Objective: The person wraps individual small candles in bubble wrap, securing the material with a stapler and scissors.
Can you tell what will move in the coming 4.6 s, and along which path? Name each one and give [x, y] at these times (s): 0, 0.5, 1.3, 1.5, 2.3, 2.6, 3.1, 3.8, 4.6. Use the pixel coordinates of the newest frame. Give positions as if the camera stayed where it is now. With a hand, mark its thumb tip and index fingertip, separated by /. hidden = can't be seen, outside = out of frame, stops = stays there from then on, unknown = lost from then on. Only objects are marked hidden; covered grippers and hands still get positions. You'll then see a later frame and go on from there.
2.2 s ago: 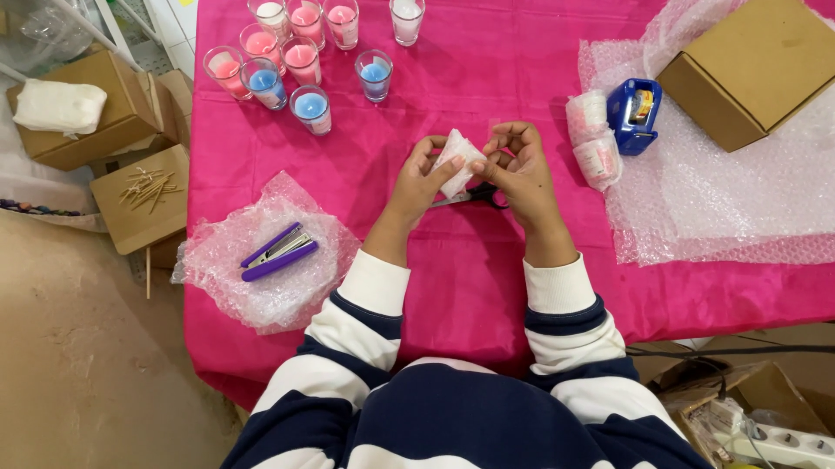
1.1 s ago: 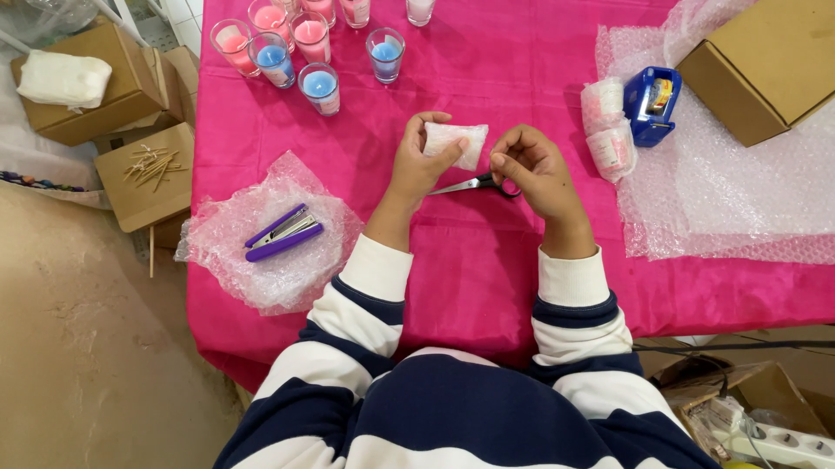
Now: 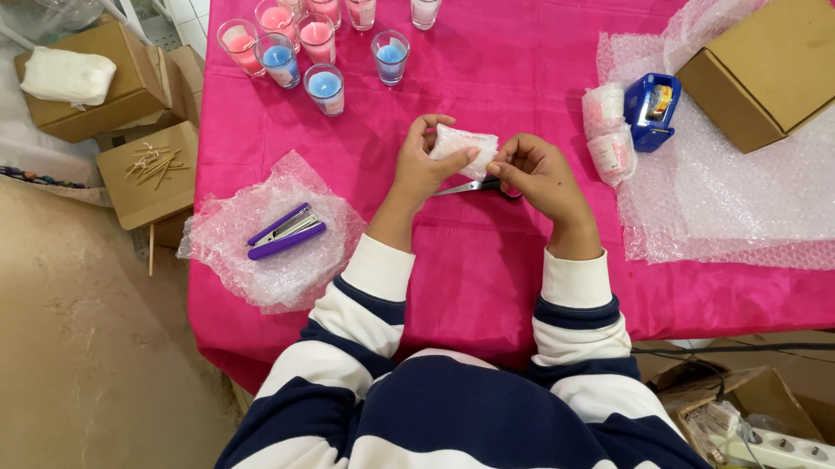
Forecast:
bubble-wrapped pink candle: [466, 150] [466, 147] [457, 135] [463, 136] [463, 134] [463, 127] [484, 132] [485, 143] [569, 117]
left hand: [473, 152]/[449, 119] [470, 145]/[452, 126] [472, 144]/[434, 120] [478, 148]/[439, 123] [465, 134]/[449, 121] [446, 124]/[449, 128] [462, 131]/[465, 107] [492, 154]/[473, 122] [572, 115]/[564, 100]
right hand: [488, 170]/[495, 165] [481, 155]/[498, 145] [479, 149]/[483, 150] [481, 148]/[492, 151] [483, 139]/[489, 140] [467, 158]/[503, 101] [472, 147]/[512, 114] [538, 115]/[523, 109] [605, 153]/[632, 138]

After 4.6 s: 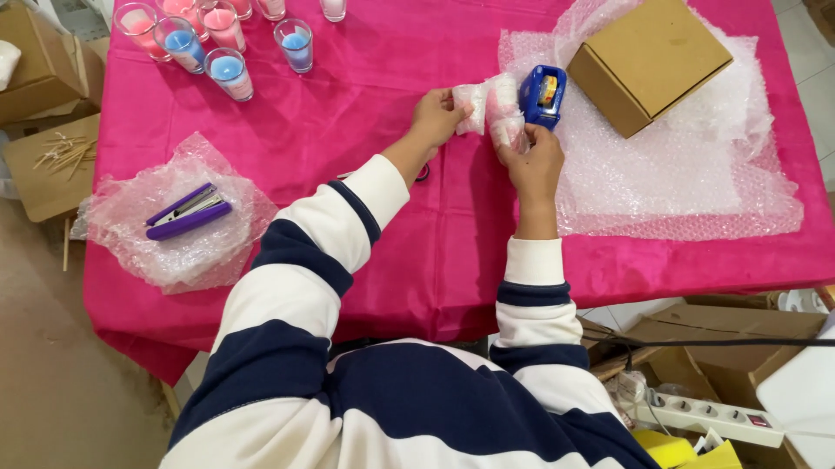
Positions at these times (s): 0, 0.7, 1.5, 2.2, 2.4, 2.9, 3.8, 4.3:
bubble-wrapped pink candle: [468, 108] [472, 110] [475, 109] [414, 121] stops
bubble-wrapped pink candle: [508, 132] [510, 137] [511, 140] [445, 157] stops
purple stapler: [188, 211] [188, 211] [188, 211] [188, 211] [188, 211] [193, 190] [100, 201] [92, 204]
ragged rounded bubble wrap piece: [176, 219] [176, 219] [176, 219] [176, 219] [176, 219] [176, 219] [221, 220] [244, 200]
square bubble wrap sheet: hidden hidden hidden hidden hidden hidden [223, 206] [246, 191]
folded whitish bubble wrap piece: hidden hidden hidden hidden hidden hidden [220, 229] [243, 211]
left hand: [472, 107]/[467, 94] [470, 112]/[449, 92] [477, 110]/[452, 85] [219, 202]/[197, 161] [199, 228]/[168, 183] [202, 211]/[181, 181] [116, 209]/[112, 198] [150, 206]/[120, 201]
right hand: [499, 141]/[522, 127] [491, 143]/[531, 127] [501, 135]/[532, 131] [363, 194]/[362, 178] [316, 225]/[309, 206] [248, 247]/[236, 235] [277, 220]/[280, 184] [319, 189]/[319, 181]

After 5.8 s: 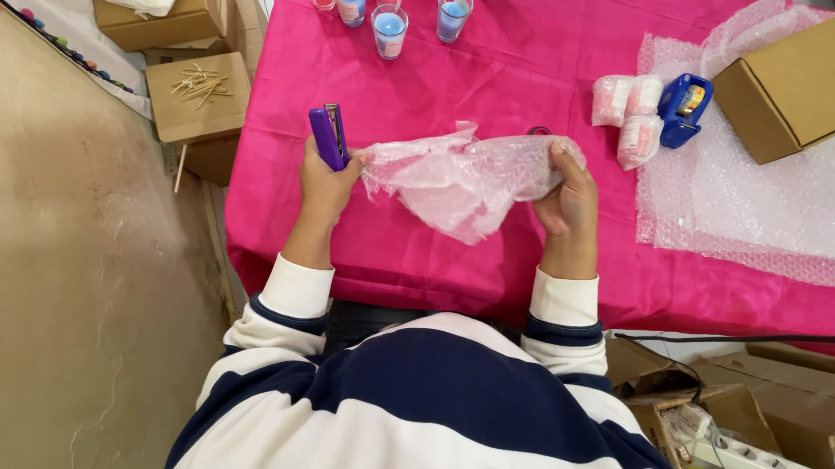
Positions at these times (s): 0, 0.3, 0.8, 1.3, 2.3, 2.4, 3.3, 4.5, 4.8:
purple stapler: [329, 135] [323, 137] [324, 138] [398, 167] [478, 214] [463, 206] [384, 182] [403, 140] [415, 136]
ragged rounded bubble wrap piece: [420, 169] [405, 162] [404, 154] [412, 162] stops
square bubble wrap sheet: [522, 167] [566, 174] [567, 159] [575, 155] [618, 147] [614, 152] [573, 207] stops
folded whitish bubble wrap piece: [463, 198] [508, 228] [503, 203] [516, 221] [544, 222] [540, 218] [456, 194] [487, 189] [480, 183]
left hand: [363, 161]/[336, 140] [351, 158]/[328, 146] [347, 159]/[330, 152] [418, 184]/[420, 173] [499, 232]/[499, 221] [484, 225]/[485, 212] [408, 189]/[411, 185] [434, 161]/[433, 137] [440, 148]/[435, 136]
right hand: [557, 149]/[555, 145] [590, 160]/[588, 160] [613, 159]/[589, 148] [616, 161]/[591, 146] [622, 166]/[637, 167] [633, 172]/[646, 146] [511, 251]/[558, 164] [522, 193]/[536, 185] [525, 169]/[539, 162]

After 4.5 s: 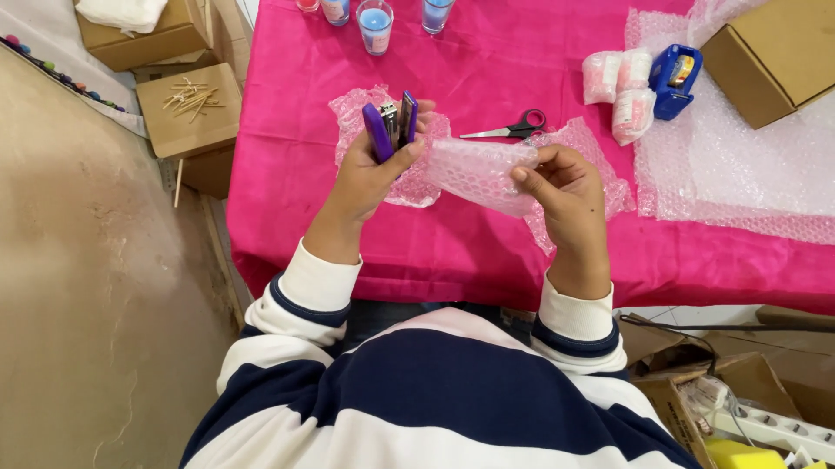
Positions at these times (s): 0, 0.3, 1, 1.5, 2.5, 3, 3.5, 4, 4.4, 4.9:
purple stapler: [390, 128] [402, 125] [310, 141] [244, 131] [191, 121] [310, 159] [292, 168] stops
black-handled scissors: [509, 130] [509, 130] [509, 130] [509, 130] [509, 130] [509, 130] [509, 130] [509, 130] [541, 107] [565, 70]
ragged rounded bubble wrap piece: [385, 146] [385, 146] [385, 146] [373, 134] [296, 159] [304, 160] stops
square bubble wrap sheet: [590, 176] [590, 176] [590, 176] [590, 176] [590, 176] [590, 176] [544, 180] [538, 105] [508, 58] [508, 34]
folded whitish bubble wrap piece: [479, 173] [471, 167] [393, 178] [303, 181] [294, 169] stops
left hand: [422, 146]/[420, 123] [428, 136]/[423, 123] [346, 155]/[336, 143] [273, 160]/[247, 144] [224, 125]/[197, 123] [309, 184]/[289, 153] [373, 130]/[340, 84] [515, 94]/[489, 65] [453, 60]/[455, 62] [459, 59]/[457, 58]
right hand: [513, 172]/[526, 163] [514, 148]/[527, 139] [423, 130]/[439, 132] [395, 187]/[387, 147] [296, 218]/[302, 181] [371, 191]/[375, 155] [561, 156]/[587, 118] [570, 95]/[577, 96] [521, 128]/[531, 99] [576, 85]/[581, 77]

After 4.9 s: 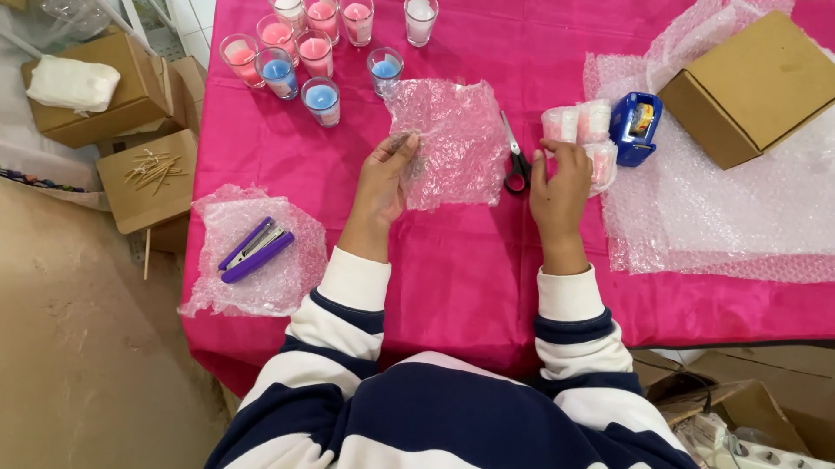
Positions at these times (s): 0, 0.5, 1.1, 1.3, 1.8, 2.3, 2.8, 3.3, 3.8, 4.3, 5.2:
square bubble wrap sheet: [446, 142] [474, 162] [530, 128] [513, 131] [458, 165] [471, 169] [452, 176] [447, 193] [446, 181] [467, 187] [455, 186]
left hand: [413, 138]/[411, 136] [453, 181]/[440, 149] [427, 148]/[417, 126] [429, 150]/[459, 139] [453, 170]/[456, 156] [445, 163]/[437, 158] [413, 148]/[405, 140] [416, 164]/[405, 142] [402, 157]/[401, 133] [430, 179]/[431, 157] [427, 208]/[420, 157]
right hand: [537, 152]/[541, 144] [514, 175]/[520, 165] [559, 152]/[568, 143] [501, 190]/[493, 174] [512, 173]/[529, 131] [507, 167]/[519, 169] [496, 175]/[504, 174] [500, 179]/[504, 155] [506, 178]/[513, 149] [490, 187]/[497, 163] [480, 208]/[494, 175]

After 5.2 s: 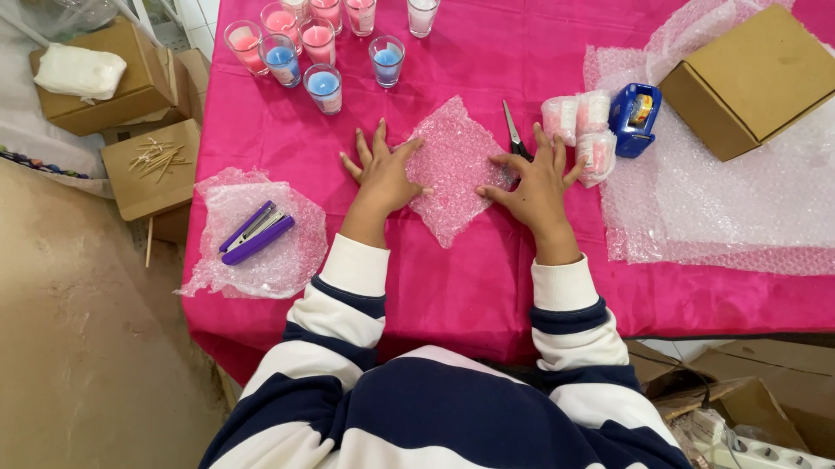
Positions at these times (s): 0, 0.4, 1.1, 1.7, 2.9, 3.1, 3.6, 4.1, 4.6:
square bubble wrap sheet: [453, 169] [447, 167] [447, 167] [447, 167] [447, 167] [447, 167] [438, 155] [449, 175] [449, 169]
blue candle in a glass: [386, 61] [386, 61] [400, 56] [463, 164] [442, 194] stops
left hand: [426, 193]/[419, 142] [425, 143]/[408, 103] [409, 69]/[389, 39] [464, 183]/[457, 133] [407, 184]/[428, 156] [408, 184]/[429, 157] [418, 183]/[426, 160] [419, 201]/[426, 165] [415, 191]/[424, 160]
right hand: [478, 192]/[492, 159] [488, 170]/[505, 143] [496, 161]/[508, 151] [474, 181]/[475, 150] [448, 211]/[449, 181] [450, 211]/[450, 181] [451, 212]/[453, 183] stops

